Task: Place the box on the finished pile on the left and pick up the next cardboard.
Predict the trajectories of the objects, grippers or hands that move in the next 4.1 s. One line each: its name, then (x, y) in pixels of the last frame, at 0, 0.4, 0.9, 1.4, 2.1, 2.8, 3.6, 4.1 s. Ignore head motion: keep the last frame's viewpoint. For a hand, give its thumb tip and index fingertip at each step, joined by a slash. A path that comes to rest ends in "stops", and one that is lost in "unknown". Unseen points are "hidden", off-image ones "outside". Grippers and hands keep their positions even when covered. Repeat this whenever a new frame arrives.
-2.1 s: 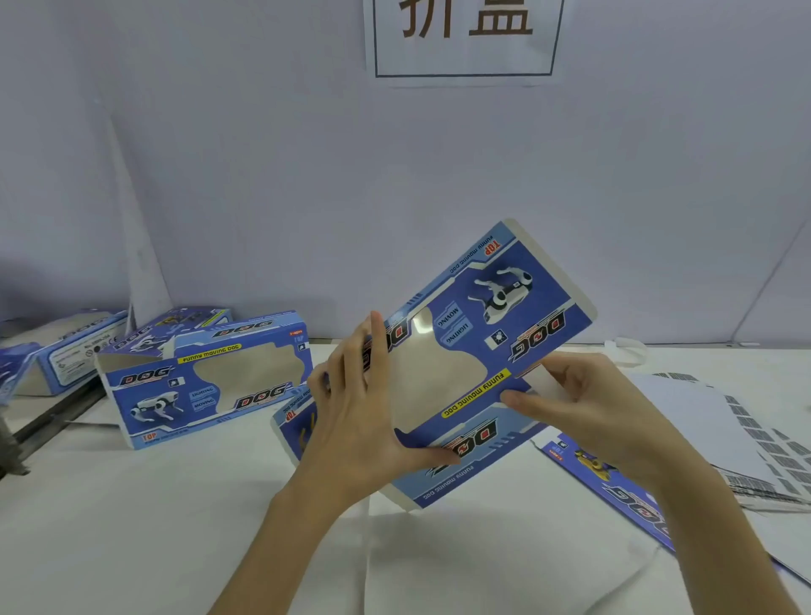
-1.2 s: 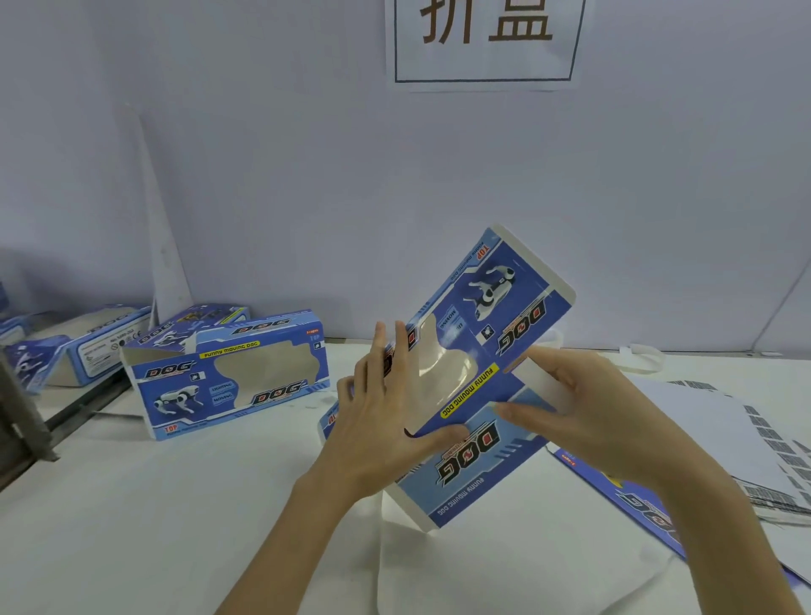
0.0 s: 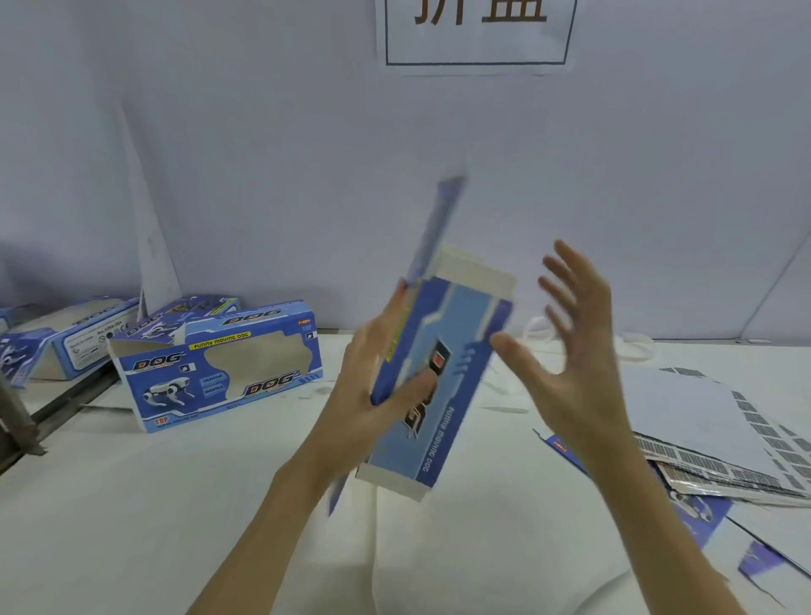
blue robot dog toy box: (431, 374) (410, 362) (420, 346) (400, 356) (414, 351) (419, 355) (423, 358) (431, 337)
left hand: (433, 369)/(407, 292) (380, 344)/(406, 336) (405, 324)/(408, 304) (371, 382)/(403, 343) (399, 337)/(368, 285) (400, 342)/(376, 307) (393, 346)/(360, 288) (461, 419)/(461, 347)
right hand: (486, 338)/(544, 253) (422, 377)/(419, 333) (408, 370)/(445, 309) (395, 367)/(461, 306) (444, 349)/(461, 301) (459, 347)/(458, 301) (474, 334)/(476, 290) (456, 370)/(441, 348)

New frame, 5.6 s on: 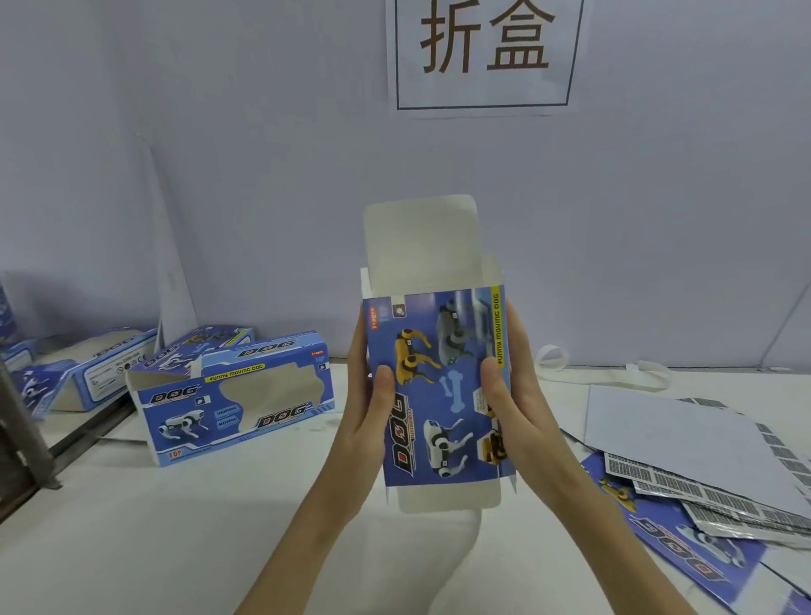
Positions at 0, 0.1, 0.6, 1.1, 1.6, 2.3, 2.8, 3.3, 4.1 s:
blue robot dog toy box: (438, 385) (445, 389) (440, 422) (435, 436) (439, 445) (431, 450) (427, 449) (425, 444) (475, 400)
left hand: (400, 363)/(378, 318) (407, 372)/(372, 314) (419, 423)/(362, 314) (416, 403)/(373, 322) (421, 424)/(393, 346) (374, 362)/(367, 345) (382, 357)/(377, 350) (373, 344)/(374, 313) (451, 411)/(413, 325)
right hand: (482, 354)/(495, 296) (484, 343)/(499, 281) (483, 359)/(485, 294) (478, 360)/(495, 295) (489, 352)/(494, 319) (481, 359)/(476, 326) (476, 358)/(480, 325) (476, 359)/(525, 322) (583, 326)/(545, 312)

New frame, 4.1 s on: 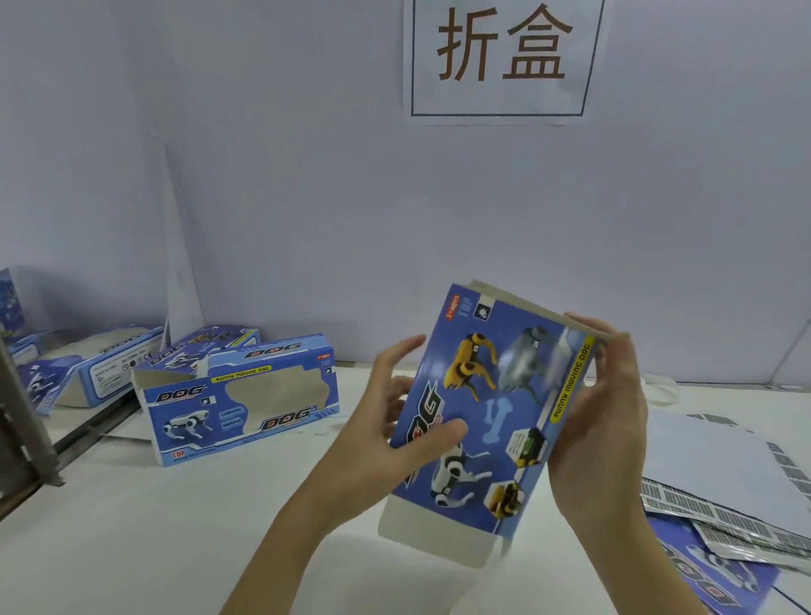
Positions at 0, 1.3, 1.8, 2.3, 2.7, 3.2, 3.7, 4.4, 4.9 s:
blue robot dog toy box: (488, 412) (404, 408) (408, 402) (445, 406) (469, 375) (476, 362) (458, 349) (475, 295) (439, 325)
left hand: (464, 424)/(426, 334) (458, 444)/(427, 346) (478, 418)/(419, 319) (471, 313)/(482, 283) (480, 295)/(461, 269) (451, 273)/(454, 260) (425, 259)/(435, 249) (504, 330)/(430, 221) (459, 390)/(468, 251)
right hand: (600, 340)/(560, 324) (472, 393)/(479, 345) (479, 390)/(485, 342) (566, 347)/(525, 321) (555, 287)/(523, 285) (537, 286)/(527, 265) (530, 274)/(503, 260) (552, 262)/(538, 246) (523, 294)/(517, 289)

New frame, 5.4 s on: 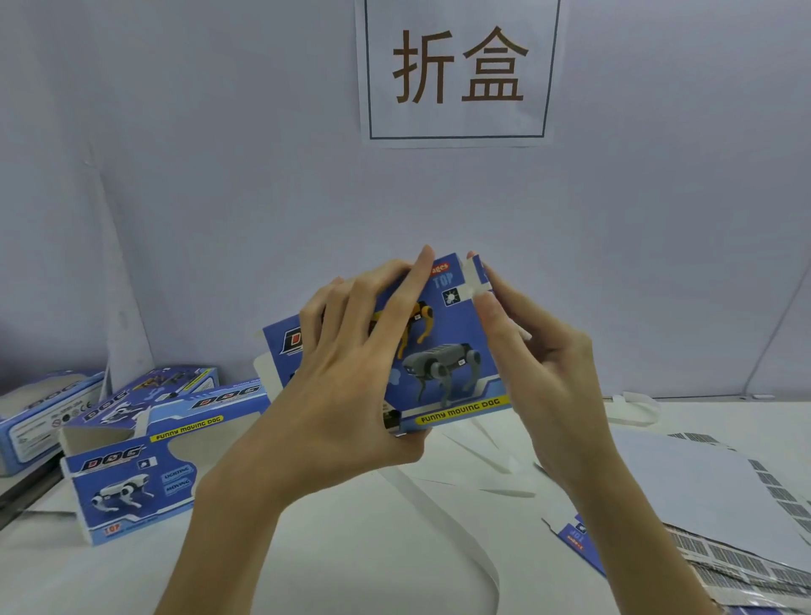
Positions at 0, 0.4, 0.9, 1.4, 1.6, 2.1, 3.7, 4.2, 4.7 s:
blue robot dog toy box: (399, 353) (403, 358) (377, 382) (380, 364) (383, 360) (376, 359) hidden (370, 359) (444, 329)
left hand: (429, 425)/(417, 259) (437, 432)/(433, 268) (468, 446)/(454, 288) (485, 402)/(421, 258) (481, 397)/(437, 268) (468, 415)/(445, 307) unknown
right hand: (488, 300)/(475, 261) (495, 297)/(479, 259) (461, 315)/(421, 309) (466, 327)/(442, 283) (467, 320)/(445, 280) (469, 331)/(448, 267) unknown

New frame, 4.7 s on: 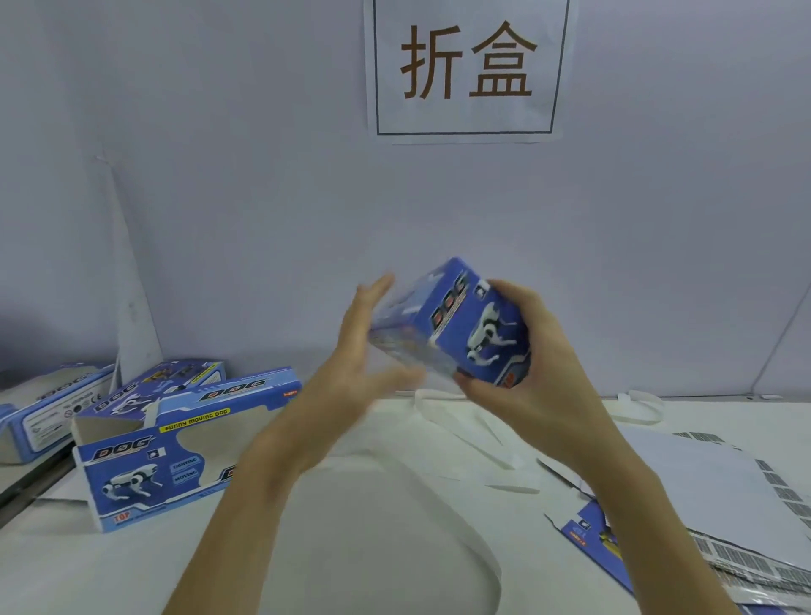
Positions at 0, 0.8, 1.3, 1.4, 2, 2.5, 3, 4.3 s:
blue robot dog toy box: (450, 323) (474, 409) (464, 522) (459, 525) (426, 495) (432, 514) (451, 539) (433, 566)
left hand: (422, 334)/(378, 273) (461, 410)/(427, 324) (442, 457)/(398, 373) (432, 458)/(400, 380) (372, 426)/(368, 366) (408, 449)/(367, 364) (430, 455)/(405, 416) (395, 438)/(410, 428)
right hand: (454, 377)/(481, 292) (498, 425)/(537, 361) (488, 447)/(498, 394) (480, 438)/(495, 393) (394, 504)/(460, 398) (462, 469)/(502, 383) (491, 449)/(492, 409) (474, 466)/(471, 425)

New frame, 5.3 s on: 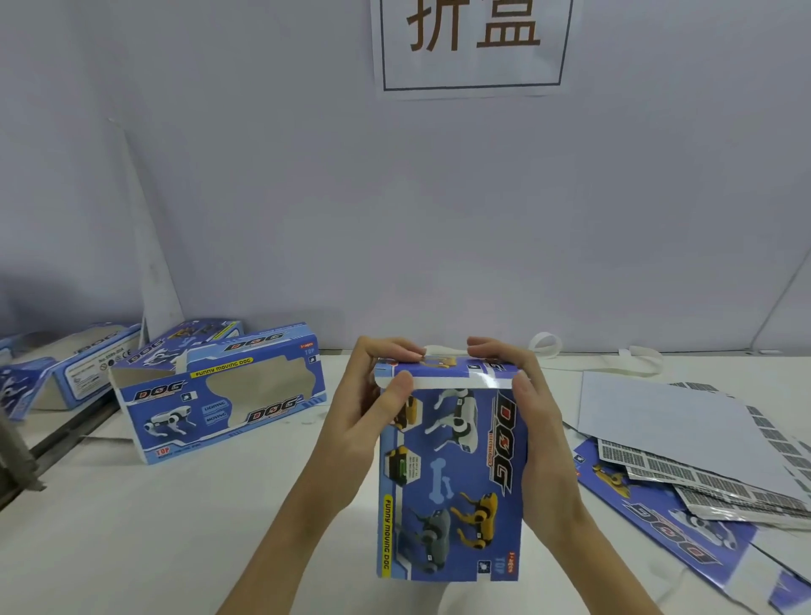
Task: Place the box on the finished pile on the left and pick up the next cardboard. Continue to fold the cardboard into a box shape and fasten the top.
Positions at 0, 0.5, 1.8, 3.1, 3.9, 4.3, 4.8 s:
blue robot dog toy box: (451, 472) (445, 473) (459, 399) (400, 369) (94, 283) outside hidden
left hand: (408, 369)/(413, 357) (418, 360)/(418, 360) (516, 455)/(421, 327) (382, 370)/(365, 342) (285, 418)/(314, 412) (307, 416)/(324, 411) (343, 422)/(351, 420)
right hand: (513, 371)/(482, 354) (496, 373)/(475, 367) (518, 373)/(507, 319) (434, 418)/(460, 354) (198, 297)/(229, 278) (338, 375)/(326, 367) (533, 444)/(544, 419)

